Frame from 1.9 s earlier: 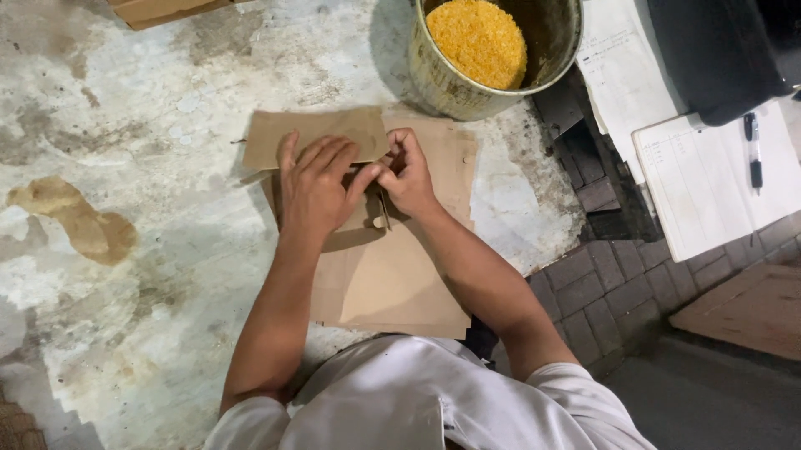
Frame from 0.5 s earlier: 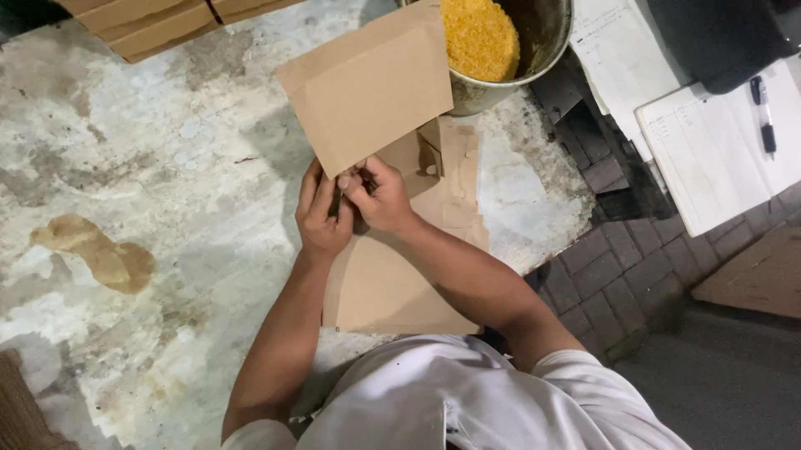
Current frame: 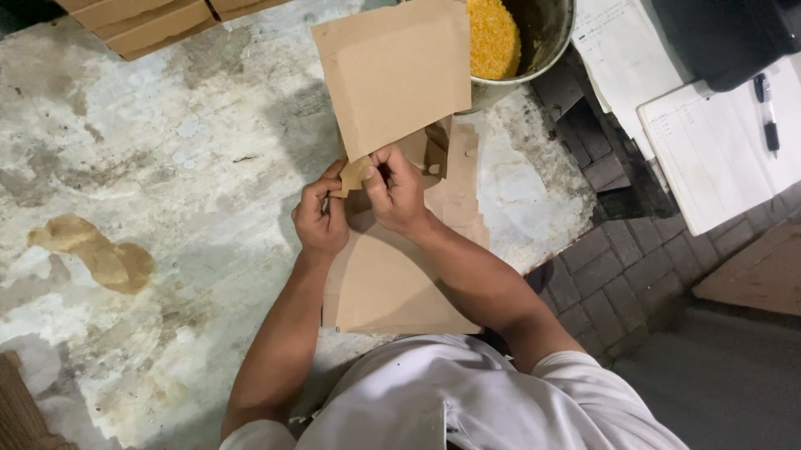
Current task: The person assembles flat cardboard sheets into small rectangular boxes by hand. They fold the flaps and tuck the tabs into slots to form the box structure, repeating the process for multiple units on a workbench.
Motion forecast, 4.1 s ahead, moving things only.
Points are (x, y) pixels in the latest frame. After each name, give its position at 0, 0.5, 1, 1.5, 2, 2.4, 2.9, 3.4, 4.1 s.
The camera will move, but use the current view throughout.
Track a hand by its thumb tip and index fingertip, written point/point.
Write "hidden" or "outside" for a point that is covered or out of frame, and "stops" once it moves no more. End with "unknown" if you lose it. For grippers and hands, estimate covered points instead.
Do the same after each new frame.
brown cardboard box with hinged lid: (394, 125) (397, 128) (381, 135) (370, 134) (376, 133) (375, 134) (376, 133) (367, 126) (361, 137)
left hand: (332, 185)/(340, 186) (336, 184)/(336, 180) (321, 178)/(327, 187) (325, 178)/(328, 191) (327, 176)/(329, 186) (323, 176)/(326, 189) (337, 179)/(336, 190) (334, 178)/(334, 184) (348, 183)/(333, 166)
right hand: (370, 167)/(371, 173) (370, 166)/(370, 165) (349, 171)/(351, 167) (340, 178)/(341, 173) (348, 169)/(344, 170) (346, 173)/(343, 168) (348, 174)/(349, 172) (346, 175)/(346, 169) (354, 182)/(355, 180)

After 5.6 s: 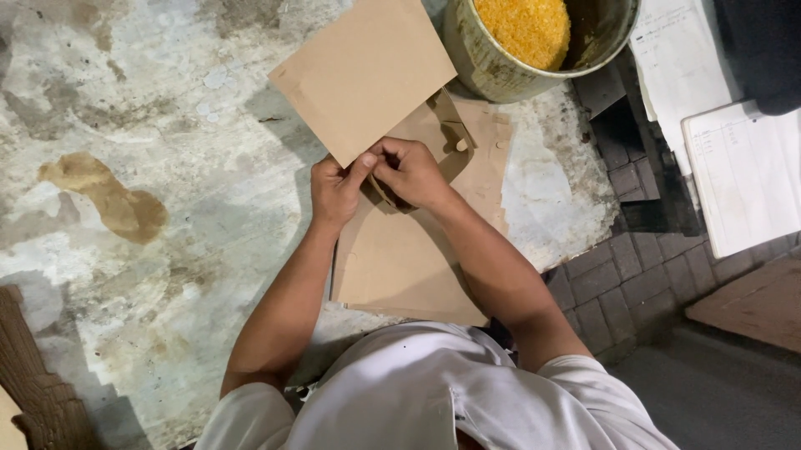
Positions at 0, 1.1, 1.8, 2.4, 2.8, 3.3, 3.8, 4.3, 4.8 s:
brown cardboard box with hinged lid: (379, 115) (369, 126) (369, 145) (372, 157) (372, 158) (384, 134) (373, 143) (346, 142) (351, 137)
left hand: (369, 158)/(372, 152) (305, 138)/(284, 97) (321, 141)/(295, 118) (325, 137)/(328, 146) (320, 134)/(328, 146) (327, 138)/(302, 114) (318, 150)/(307, 139) (401, 134)/(384, 149) (391, 140)/(393, 142)
right hand: (371, 160)/(369, 162) (432, 97)/(413, 86) (407, 119)/(419, 129) (422, 112)/(418, 139) (412, 119)/(406, 122) (447, 105)/(467, 73) (436, 126)/(443, 104) (408, 159)/(391, 157) (428, 148)/(422, 142)

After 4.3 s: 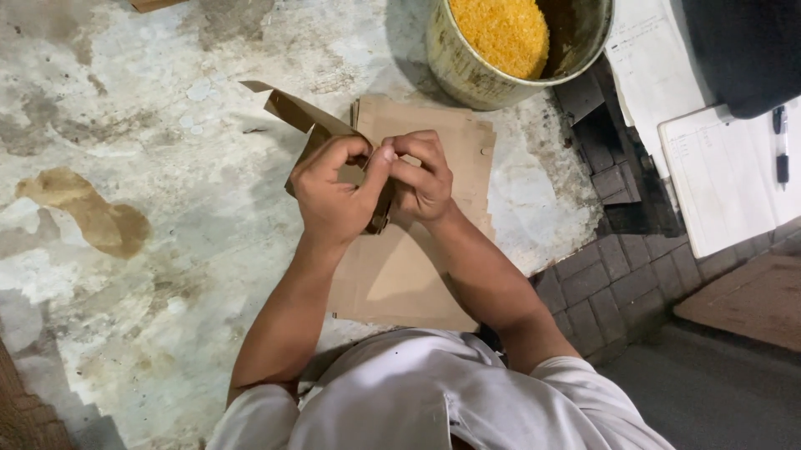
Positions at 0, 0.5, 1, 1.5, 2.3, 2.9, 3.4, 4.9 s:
brown cardboard box with hinged lid: (335, 150) (340, 146) (322, 157) (329, 168) (324, 166) (322, 166) (325, 166) (314, 165)
left hand: (389, 142)/(373, 157) (380, 148)/(382, 150) (387, 155)/(389, 158) (397, 159)/(397, 153) (394, 158)/(386, 162) (395, 162)/(386, 161) (384, 159)/(384, 165) (367, 161)/(368, 162)
right hand: (397, 167)/(380, 165) (417, 155)/(411, 149) (404, 155)/(404, 152) (408, 152)/(407, 151) (402, 157)/(401, 156) (400, 157)/(399, 154) (397, 158)/(401, 155) (387, 165)/(384, 144)

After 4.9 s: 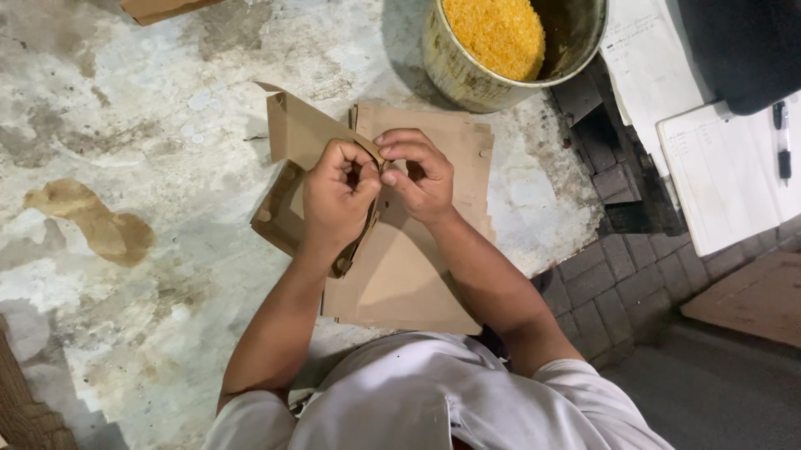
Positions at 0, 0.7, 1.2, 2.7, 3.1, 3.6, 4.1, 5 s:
brown cardboard box with hinged lid: (313, 172) (314, 176) (309, 177) (309, 173) (310, 172) (342, 175) (325, 142) (395, 122)
left hand: (365, 167)/(366, 169) (376, 162)/(360, 162) (378, 164)/(363, 167) (382, 159)/(386, 163) (381, 155)/(382, 159) (295, 126)/(244, 87) (249, 135)/(244, 108) (381, 158)/(383, 153)
right hand: (385, 171)/(382, 150) (379, 177)/(380, 162) (385, 175)/(387, 162) (386, 181)/(378, 140) (367, 188)/(370, 131) (406, 142)/(411, 118) (422, 136)/(440, 111) (402, 150)/(406, 143)

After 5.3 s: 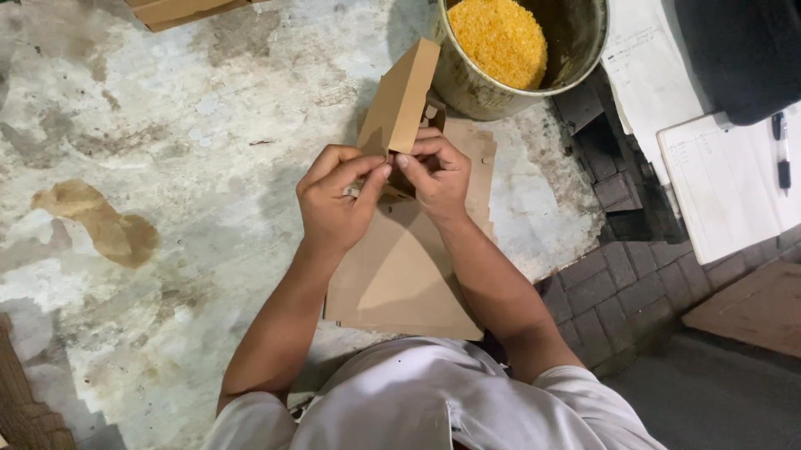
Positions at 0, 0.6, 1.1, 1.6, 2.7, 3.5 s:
right hand: (399, 153)/(405, 150) (395, 163)/(395, 158) (398, 158)/(389, 160) (393, 161)/(392, 160) (396, 159)/(391, 153) (383, 170)/(386, 172)

